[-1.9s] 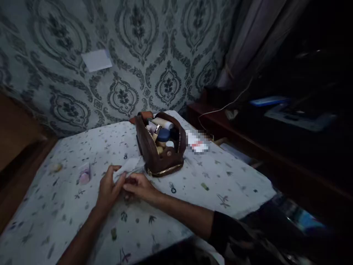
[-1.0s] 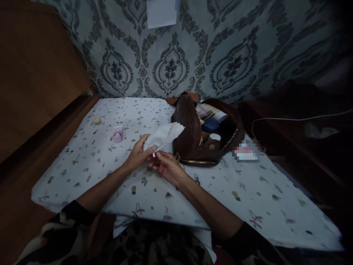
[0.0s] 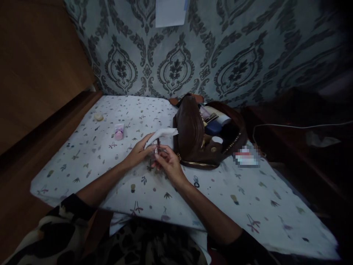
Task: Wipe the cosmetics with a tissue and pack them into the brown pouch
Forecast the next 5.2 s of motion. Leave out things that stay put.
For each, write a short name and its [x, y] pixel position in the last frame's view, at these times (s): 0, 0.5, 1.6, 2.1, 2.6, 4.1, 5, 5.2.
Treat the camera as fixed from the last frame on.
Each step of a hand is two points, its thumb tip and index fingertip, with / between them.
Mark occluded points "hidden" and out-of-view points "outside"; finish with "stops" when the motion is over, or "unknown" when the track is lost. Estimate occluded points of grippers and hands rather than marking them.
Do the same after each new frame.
white tissue: [159, 135] [153, 139] [154, 144] [158, 143] [156, 143] [154, 150] [157, 154] [152, 145]
small pink bottle with metallic cap: [158, 149] [154, 150] [157, 151] [160, 153] [159, 151] [252, 114] [205, 111] [205, 111]
left hand: [157, 144]/[159, 136] [145, 131]/[148, 144] [156, 143]/[150, 144] [157, 146]/[151, 146] [156, 141]/[152, 148] [149, 142]/[142, 152] [158, 148]/[149, 156] [154, 141]/[146, 150]
right hand: [153, 154]/[155, 148] [156, 152]/[154, 147] [157, 151]/[156, 148] [159, 149]/[158, 149] [157, 149]/[157, 151] [244, 125]/[245, 121] [222, 122]/[217, 110] [226, 120]/[221, 109]

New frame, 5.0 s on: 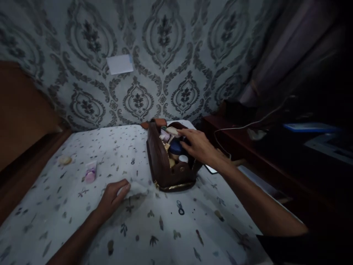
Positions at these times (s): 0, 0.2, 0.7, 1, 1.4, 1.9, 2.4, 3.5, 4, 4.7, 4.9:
white tissue: [131, 190] [124, 181] [96, 169] [95, 169] [121, 173] [141, 176] [119, 181] [121, 174] [114, 176] [127, 183] [126, 186]
pink and white cream tube: [90, 172] [90, 172] [110, 172] [121, 172] [135, 172] [135, 195] [129, 197] [132, 191] [132, 183] [139, 183] [138, 187]
left hand: [130, 183]/[123, 195] [124, 176]/[119, 188] [95, 172]/[93, 168] [93, 170]/[92, 167] [125, 174]/[124, 172] [134, 189]/[142, 176] [124, 175]/[123, 184] [124, 175]/[124, 180] [112, 169]/[121, 175] [131, 192]/[130, 201] [131, 193]/[132, 196]
right hand: [182, 141]/[175, 132] [183, 140]/[177, 131] [145, 191]/[131, 197] [129, 201]/[119, 202] [135, 184]/[129, 183] [133, 186]/[128, 183] [119, 222]/[117, 202] [121, 210]/[122, 201] [126, 199]/[129, 189] [133, 188]/[136, 182] [134, 187]/[137, 184]

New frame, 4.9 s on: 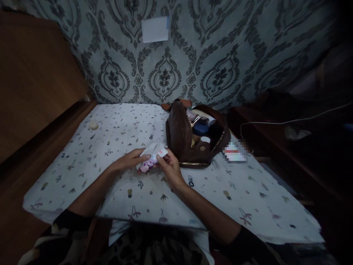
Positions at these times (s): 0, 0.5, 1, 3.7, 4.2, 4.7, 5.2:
white tissue: [149, 152] [140, 140] [144, 152] [152, 159] [151, 160] [153, 154] [90, 112]
pink and white cream tube: [153, 160] [153, 152] [153, 152] [222, 124] [208, 128] stops
left hand: [153, 158]/[151, 162] [142, 138]/[144, 148] [152, 151]/[150, 154] [155, 159]/[143, 169] [153, 160]/[143, 167] [156, 154]/[143, 164] [92, 120]/[94, 116]
right hand: [156, 154]/[157, 153] [161, 152]/[159, 151] [154, 159]/[157, 164] [211, 117]/[210, 125] [210, 125]/[204, 125] [204, 137]/[198, 140] [192, 154]/[187, 154]

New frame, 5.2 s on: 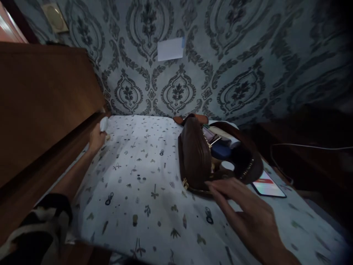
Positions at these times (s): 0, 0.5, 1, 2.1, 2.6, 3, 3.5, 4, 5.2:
white tissue: [104, 124] [114, 136] [166, 168] [157, 174] [165, 178] [169, 181] [169, 181] hidden [171, 185]
small round yellow jar: [106, 137] [130, 154] [157, 173] [154, 180] [203, 170] [217, 157] [212, 156] [216, 156] [221, 160]
left hand: [105, 133]/[107, 128] [115, 139]/[112, 137] [167, 172]/[160, 180] [165, 174]/[153, 185] [163, 171]/[155, 185] [168, 176]/[155, 186] [170, 179]/[158, 188] unknown
right hand: [213, 188]/[207, 188] [159, 193]/[155, 196] [173, 183]/[164, 181] [158, 190]/[159, 176] [214, 181]/[219, 166] [224, 165]/[227, 158] [219, 162]/[221, 159] [220, 163]/[214, 153] [227, 155]/[216, 148]

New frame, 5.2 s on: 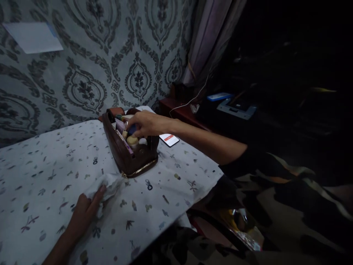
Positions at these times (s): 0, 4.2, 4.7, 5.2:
right hand: [133, 136]/[126, 133] [131, 112]/[128, 106] stops

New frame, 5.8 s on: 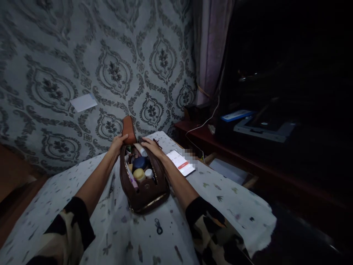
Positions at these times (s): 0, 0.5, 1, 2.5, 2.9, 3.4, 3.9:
right hand: [140, 143]/[139, 137] [140, 143]/[138, 137] [139, 143]/[134, 142] [138, 185]/[145, 154] [139, 186]/[142, 156] [127, 190]/[139, 156] [129, 188]/[140, 157]

